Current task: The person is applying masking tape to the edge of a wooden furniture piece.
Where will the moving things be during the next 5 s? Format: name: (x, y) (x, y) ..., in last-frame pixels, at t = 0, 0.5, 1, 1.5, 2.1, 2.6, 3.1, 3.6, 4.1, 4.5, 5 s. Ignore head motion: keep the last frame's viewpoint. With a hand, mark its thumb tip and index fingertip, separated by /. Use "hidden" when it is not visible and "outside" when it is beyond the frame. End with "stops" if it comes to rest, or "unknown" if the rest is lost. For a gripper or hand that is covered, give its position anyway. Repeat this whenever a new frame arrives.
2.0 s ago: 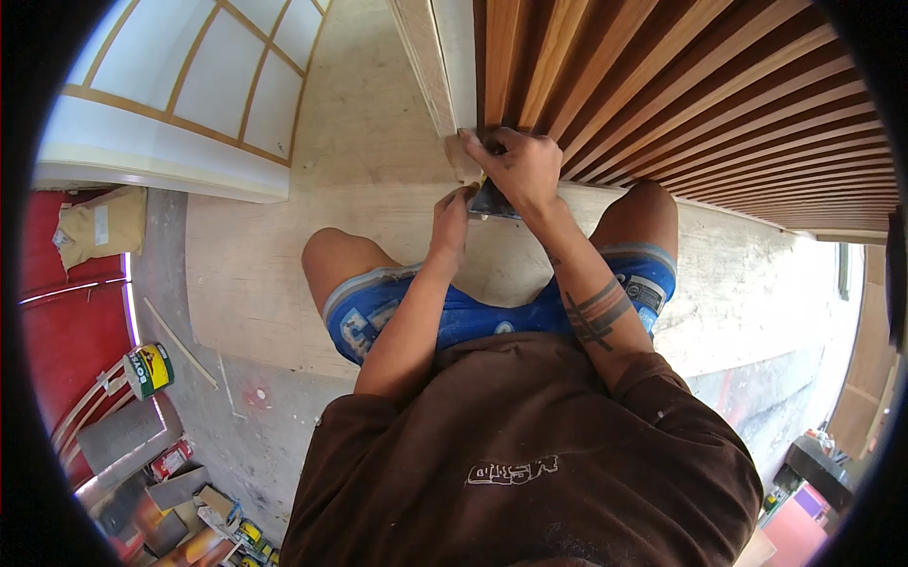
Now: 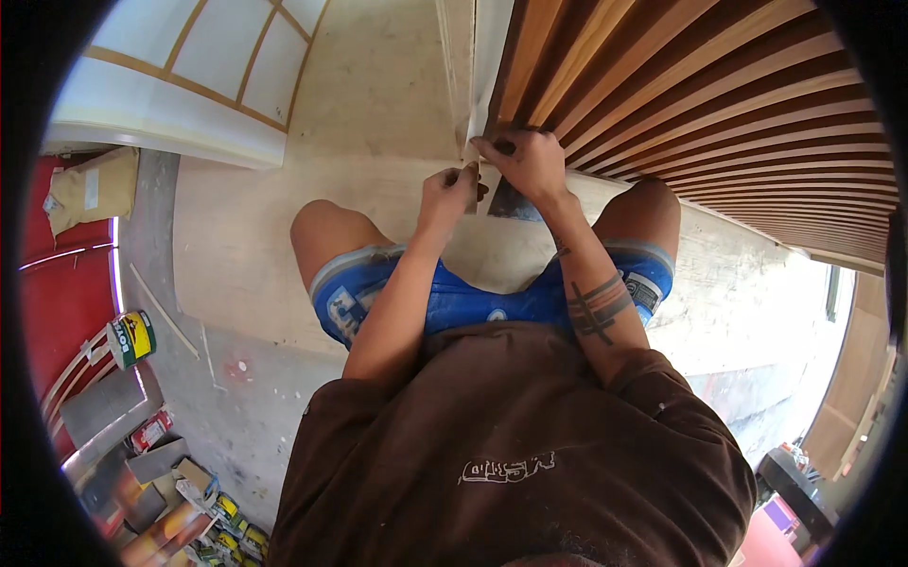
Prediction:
masking tape roll: (472, 186) (478, 183) (475, 181) (472, 184) (469, 182) (469, 182) (468, 185) (469, 186) (469, 181) (471, 174) (492, 150)
wide metal putty scraper: (514, 201) (512, 201) (503, 195) (498, 195) (496, 195) (496, 194) (498, 191) (495, 186) (506, 198) (520, 240) (485, 197)
left hand: (475, 162)/(481, 175) (477, 150)/(477, 167) (477, 153)/(475, 169) (476, 154)/(473, 171) (473, 153)/(470, 169) (472, 152)/(470, 168) (471, 152)/(471, 172) (472, 156)/(471, 170) (470, 153)/(469, 172) (465, 151)/(459, 159) (453, 134)/(450, 136)
right hand: (482, 142)/(499, 140) (479, 139)/(497, 138) (479, 134)/(496, 133) (475, 136)/(496, 135) (473, 134)/(494, 139) (473, 133)/(495, 139) (474, 124)/(495, 131) (471, 120)/(496, 123) (469, 128)/(497, 134) (477, 185)/(515, 190) (510, 124)/(512, 154)

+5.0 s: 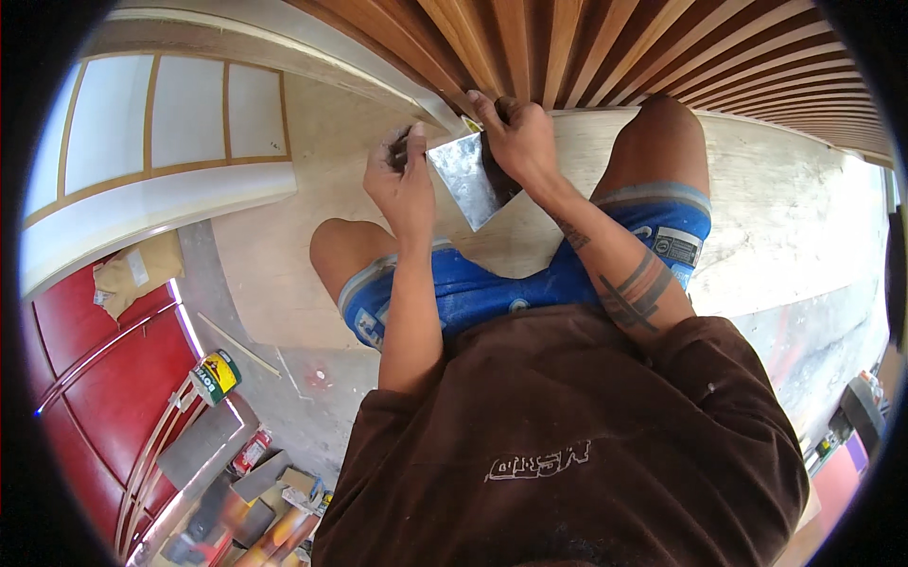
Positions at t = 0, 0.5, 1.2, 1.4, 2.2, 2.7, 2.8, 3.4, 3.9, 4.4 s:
wide metal putty scraper: (475, 177) (492, 170) (495, 167) (494, 168) (494, 168) (499, 164) (499, 166) (486, 175) (476, 160) (453, 150)
left hand: (416, 125)/(416, 126) (415, 107)/(405, 110) (414, 106)/(409, 109) (412, 103)/(408, 107) (410, 100)/(404, 104) (402, 99)/(416, 106) (382, 95)/(397, 104) (395, 155)/(409, 166) (403, 150)/(418, 149) (417, 128)/(442, 141)
right hand: (472, 92)/(493, 120) (484, 86)/(506, 99) (489, 86)/(505, 96) (484, 87)/(503, 96) (482, 86)/(507, 95) (488, 84)/(513, 95) (489, 85)/(513, 95) (463, 103)/(499, 129) (472, 90)/(492, 116) (446, 138)/(443, 117)

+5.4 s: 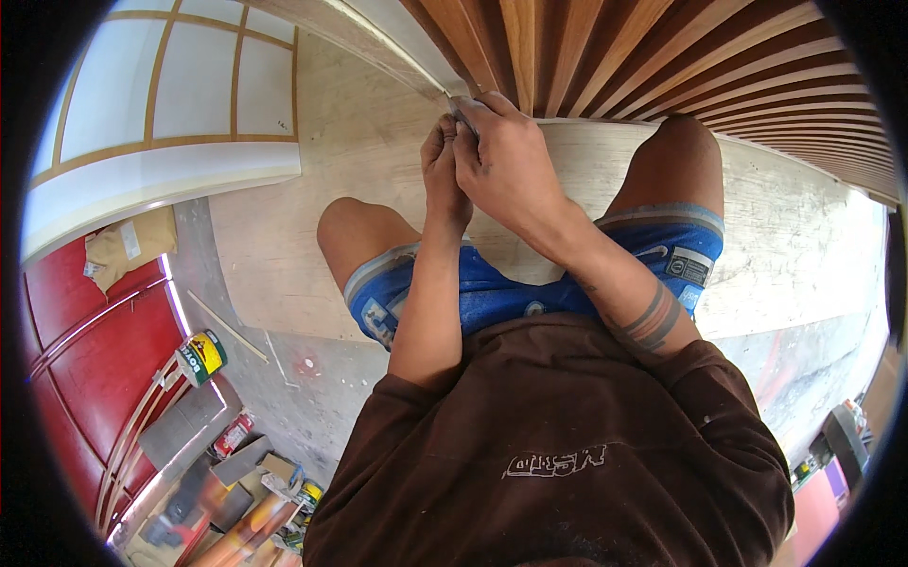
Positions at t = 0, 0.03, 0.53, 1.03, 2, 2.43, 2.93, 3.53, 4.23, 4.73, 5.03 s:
wide metal putty scraper: (464, 116) (464, 116) (462, 112) (468, 114) (470, 117) (465, 117) (467, 115) (467, 115) (477, 152) (473, 120) (467, 115)
left hand: (457, 119)/(476, 126) (455, 118)/(474, 125) (451, 116)/(468, 122) (456, 114)/(477, 117) (445, 111)/(475, 116) (450, 112)/(476, 116) (448, 111)/(470, 110) (450, 111)/(470, 107) (458, 139)/(482, 144) (460, 117)/(476, 116) (454, 113)/(470, 111)
right hand: (468, 124)/(460, 101) (468, 125)/(460, 102) (469, 128)/(462, 107) (474, 123)/(466, 104) (474, 124)/(467, 102) (470, 125)/(463, 106) (471, 121)/(465, 100) (472, 122)/(465, 98) (480, 151)/(481, 145) (480, 126)/(473, 102) (473, 123)/(466, 101)

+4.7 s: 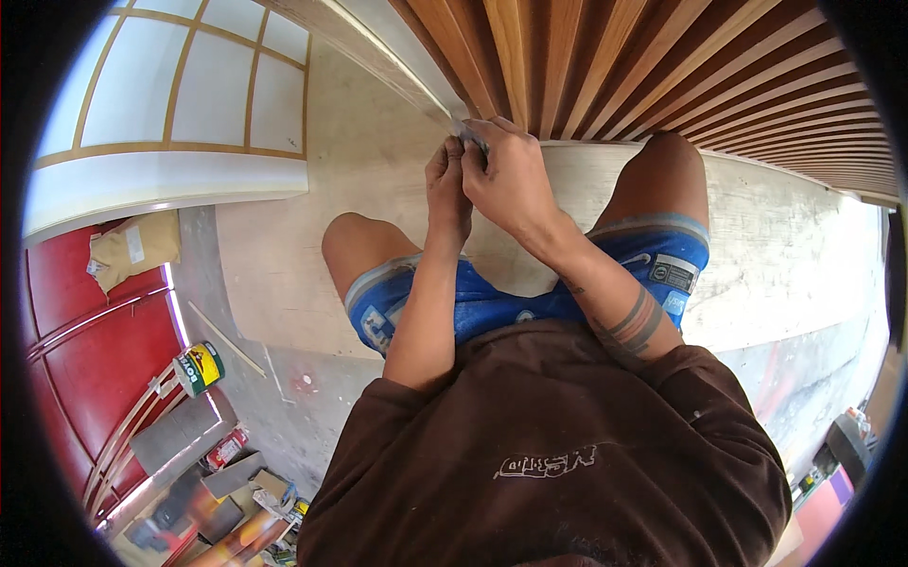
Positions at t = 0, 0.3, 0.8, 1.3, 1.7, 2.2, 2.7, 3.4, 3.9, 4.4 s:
wide metal putty scraper: (470, 139) (465, 134) (473, 130) (466, 140) (466, 137) (474, 165) (492, 158) (495, 137) (488, 128) (480, 126)
left hand: (459, 137)/(473, 136) (453, 133)/(468, 131) (458, 136)/(481, 137) (452, 135)/(477, 143) (450, 132)/(473, 142) (460, 157)/(481, 161) (466, 142)/(493, 153) (471, 127)/(491, 130) (471, 121)/(491, 118) (472, 118)/(489, 115)
right hand: (475, 143)/(470, 121) (470, 140)/(464, 121) (472, 141)/(470, 134) (469, 145)/(464, 126) (469, 141)/(464, 125) (475, 162)/(475, 158) (488, 148)/(488, 132) (492, 123)/(503, 110) (492, 117)/(495, 104) (498, 119)/(489, 107)

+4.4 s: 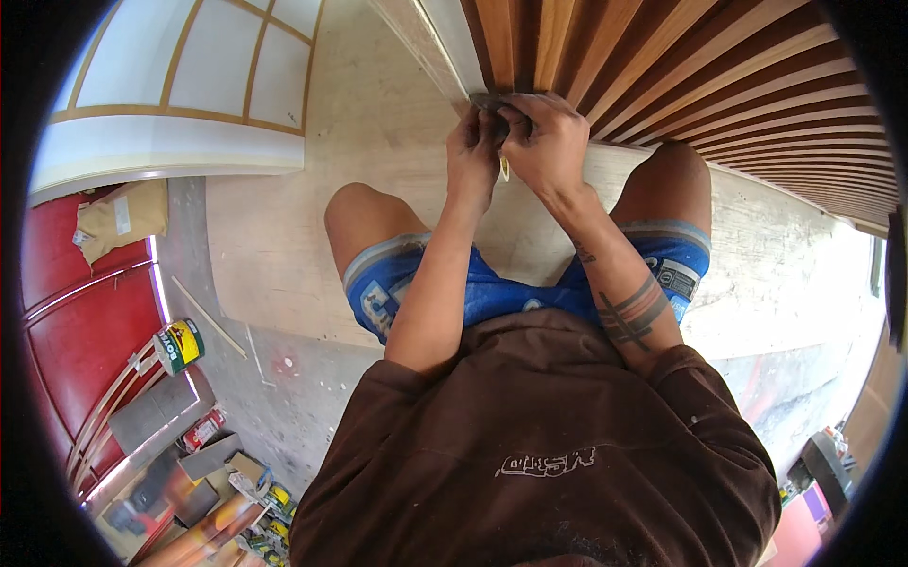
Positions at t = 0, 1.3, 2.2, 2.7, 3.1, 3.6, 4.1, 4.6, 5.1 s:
masking tape roll: (505, 167) (505, 167) (505, 167) (505, 167) (505, 167) (505, 167) (505, 167) (505, 167) (484, 161)
wide metal putty scraper: (495, 113) (543, 151) (516, 180) (503, 168) (501, 167) (501, 163) (500, 152) (525, 176) (521, 176)
left hand: (488, 104)/(503, 103) (487, 124)/(482, 126) (487, 119)/(490, 126) (486, 118)/(492, 123) (485, 120)/(491, 123) (483, 116)/(489, 121) (487, 118)/(489, 120) (489, 122)/(487, 123) (491, 136)/(495, 138)
right hand: (516, 107)/(507, 94) (546, 126)/(548, 110) (490, 110)/(506, 100) (483, 104)/(508, 104) (482, 105)/(507, 105) (481, 100)/(508, 98) (480, 74)/(513, 76) (494, 110)/(518, 107) (492, 118)/(514, 113)

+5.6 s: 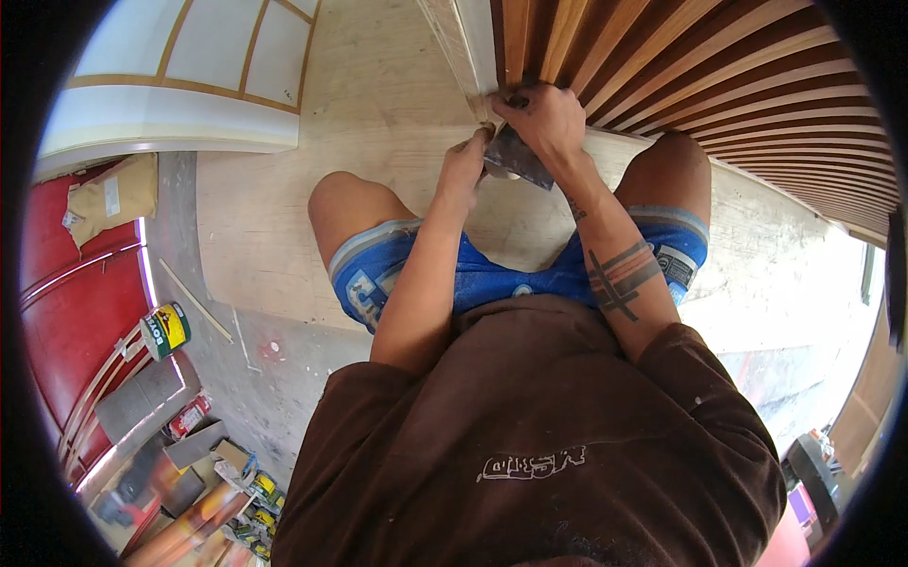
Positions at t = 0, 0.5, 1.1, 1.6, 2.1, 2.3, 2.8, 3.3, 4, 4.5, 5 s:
masking tape roll: (497, 156) (494, 148) (495, 149) (494, 148) (492, 147) (493, 146) (491, 146) (484, 132) (488, 140) (488, 153) (498, 160)

